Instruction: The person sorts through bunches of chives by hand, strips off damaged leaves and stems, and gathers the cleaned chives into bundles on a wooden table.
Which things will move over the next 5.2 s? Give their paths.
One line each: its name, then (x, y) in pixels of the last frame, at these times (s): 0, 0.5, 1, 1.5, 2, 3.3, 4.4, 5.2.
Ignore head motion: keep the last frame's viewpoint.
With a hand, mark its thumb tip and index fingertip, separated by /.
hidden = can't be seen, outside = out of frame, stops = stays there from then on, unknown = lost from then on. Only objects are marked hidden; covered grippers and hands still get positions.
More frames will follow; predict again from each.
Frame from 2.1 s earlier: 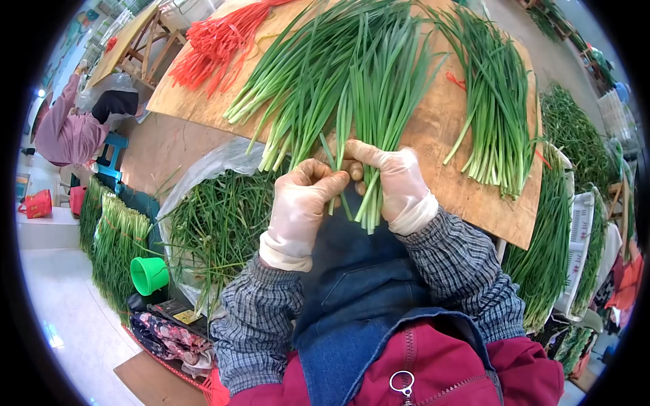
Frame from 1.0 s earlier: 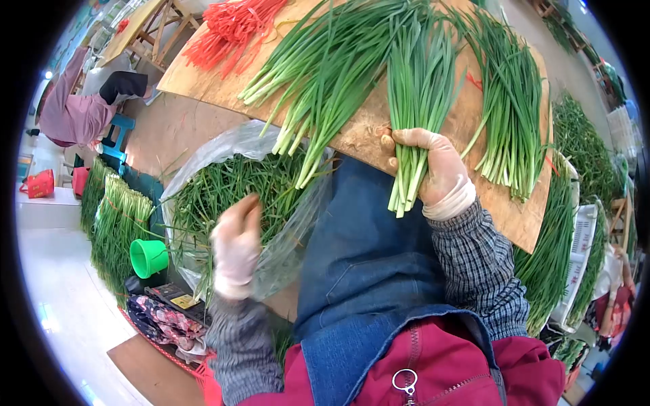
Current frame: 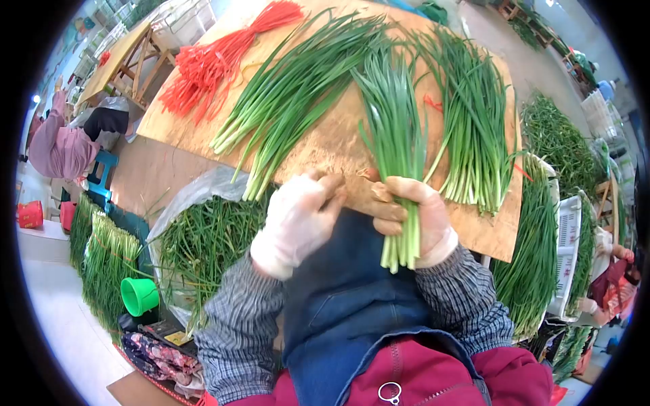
bunch of cleaned chives: (396, 147) (417, 131) (407, 119) (401, 119) (417, 129) (383, 157) (386, 146) (382, 147)
left hand: (334, 192)/(335, 176) (331, 196)/(337, 184) (251, 173)/(245, 161) (333, 235)/(332, 234) (338, 233)/(342, 222) (222, 272)/(229, 272) (203, 273)/(194, 268) (338, 256)/(354, 223)
right hand: (399, 182)/(382, 175) (420, 158)/(392, 153) (382, 178)/(379, 176) (344, 201)/(347, 212) (353, 203)/(354, 213) (359, 211)/(351, 210) (373, 205)/(363, 198) (367, 189)/(350, 186)

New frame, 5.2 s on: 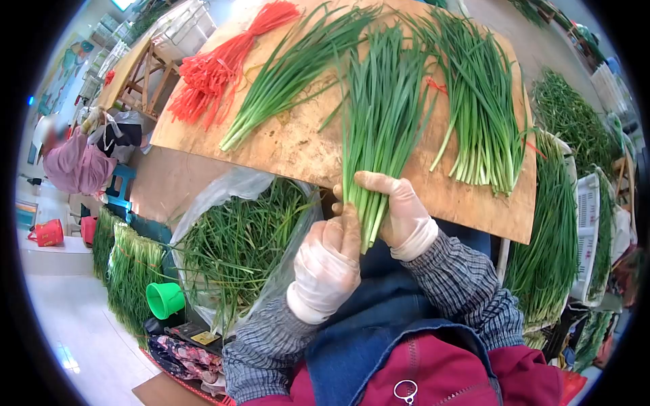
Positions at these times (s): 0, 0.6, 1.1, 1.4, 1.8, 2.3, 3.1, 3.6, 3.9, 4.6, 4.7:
bunch of cleaned chives: (378, 132) (379, 138) (387, 142) (389, 143) (386, 149) (396, 119) (405, 116) (416, 122) (397, 122) (363, 129) (364, 143)
left hand: (343, 240)/(353, 206) (352, 204)/(350, 204) (331, 204)/(326, 195) (361, 235)/(361, 211) (361, 208)/(358, 213) (334, 205)/(333, 206) (338, 215)/(340, 208) (290, 232)/(292, 228) (218, 295)/(216, 293) (272, 214)/(273, 204) (238, 214)/(236, 206)
right hand: (366, 173)/(351, 172) (367, 183)/(349, 179) (371, 184)/(362, 185) (376, 186)/(362, 183) (379, 186)/(362, 183) (356, 193)/(351, 189) (359, 194)/(354, 189) (366, 197)/(363, 197) (364, 192)/(354, 193) (377, 188)/(362, 179) (374, 191)/(356, 184)

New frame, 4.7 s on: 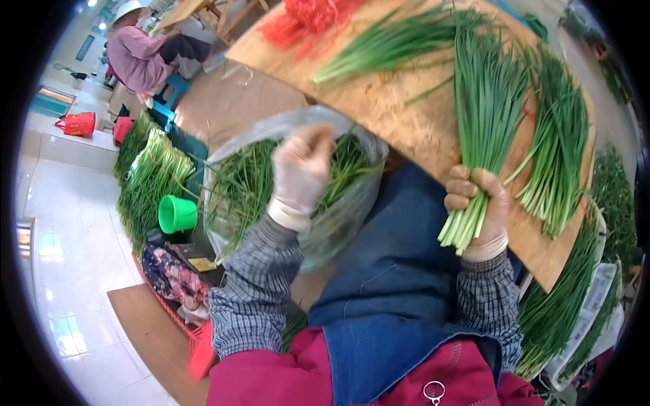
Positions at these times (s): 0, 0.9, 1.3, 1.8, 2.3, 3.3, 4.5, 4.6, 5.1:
bunch of cleaned chives: (484, 127) (496, 141) (500, 139) (505, 127) stops
small handful of chive stalks: (386, 46) (408, 92) (436, 110) (433, 112) (448, 121) (448, 128) (465, 129) stops
left hand: (329, 140)/(332, 131) (381, 141)/(374, 127) (405, 139)/(389, 134) (425, 145)/(418, 147) (431, 142)/(432, 143) (436, 187)/(432, 187) (445, 186)/(442, 180) (445, 178)/(442, 175) (417, 166)/(424, 172)
right hand: (480, 173)/(463, 159) (488, 164)/(477, 159) (491, 155)/(483, 151) (512, 154)/(516, 156) (448, 131)/(444, 134) (454, 147)/(447, 149) (452, 148)/(452, 148) (450, 148)/(451, 148) (456, 147)/(458, 146)

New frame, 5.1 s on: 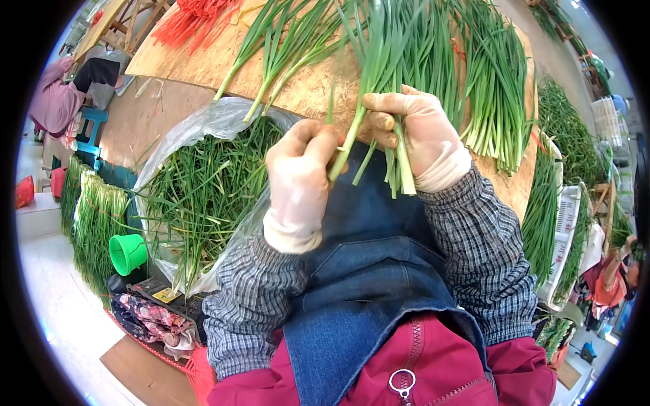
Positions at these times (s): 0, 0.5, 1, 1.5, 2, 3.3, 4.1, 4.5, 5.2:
bunch of cleaned chives: (429, 66) (429, 66) (429, 66) (429, 66) (429, 66) (429, 66) (412, 59) (438, 63) (239, 190)
small handful of chive stalks: (381, 71) (394, 52) (388, 47) (380, 58) (376, 69) (484, 84) hidden hidden hidden
left hand: (328, 130)/(338, 136) (229, 165)/(225, 166) (305, 116)/(304, 112) (323, 136)/(322, 124) (318, 123)/(331, 129) (364, 118)/(358, 111) (410, 152)/(412, 157) (441, 191)/(419, 157) (359, 300)/(368, 270)
right hand: (371, 97)/(374, 95) (401, 74)/(383, 80) (374, 70)/(368, 81) (363, 93)/(364, 95) (368, 100)/(373, 106) (479, 123)/(475, 118) (408, 108)/(410, 107) (427, 138)/(426, 115) (318, 244)/(303, 194)

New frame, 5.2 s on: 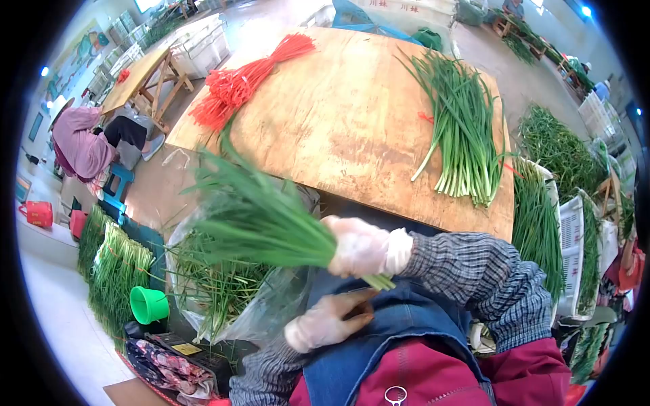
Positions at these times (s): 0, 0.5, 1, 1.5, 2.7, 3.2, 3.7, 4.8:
bunch of cleaned chives: (279, 228) (306, 78) (334, 187) (340, 189) (489, 119) (473, 138) (468, 136) (460, 138)
left hand: (367, 317)/(373, 295) (252, 170)/(289, 154) (338, 210)/(340, 204) (357, 225)/(340, 199) (514, 87)/(497, 92) (491, 116)/(475, 118) (449, 148)/(449, 146) (456, 111)/(456, 100)
right hand: (331, 267)/(319, 237) (315, 173)/(304, 148) (310, 269)/(303, 258) (336, 185)/(329, 180) (500, 57)/(488, 61) (488, 106)/(490, 118) (480, 113)/(494, 117) (493, 116)/(507, 119)

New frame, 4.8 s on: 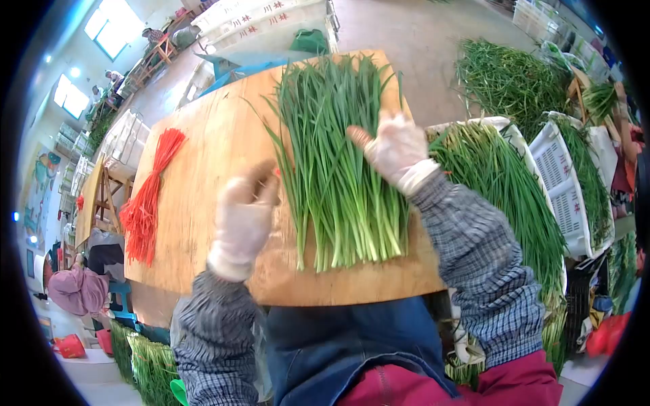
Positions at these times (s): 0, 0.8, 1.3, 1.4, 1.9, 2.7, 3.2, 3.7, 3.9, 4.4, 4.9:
bunch of untrimmed chives: hidden hidden hidden hidden hidden (476, 273) (476, 288) (477, 288) (503, 287) (477, 289) (474, 287)
left hand: (271, 186)/(272, 165) (139, 378)/(107, 305) (132, 296)/(106, 241) (138, 291)/(111, 238) outside/(264, 362) (454, 314)/(452, 309) (453, 312)/(453, 311) (455, 314)/(456, 315) (460, 317)/(460, 318) stops
right hand: (352, 134)/(386, 115) (493, 171)/(489, 96) (522, 176)/(515, 114) (521, 198)/(516, 132) (586, 306)/(597, 250) (468, 326)/(485, 318) (478, 326)/(477, 322) (467, 335)/(476, 324) (508, 325)/(508, 315) (472, 331)/(484, 325) (473, 329)/(482, 321)

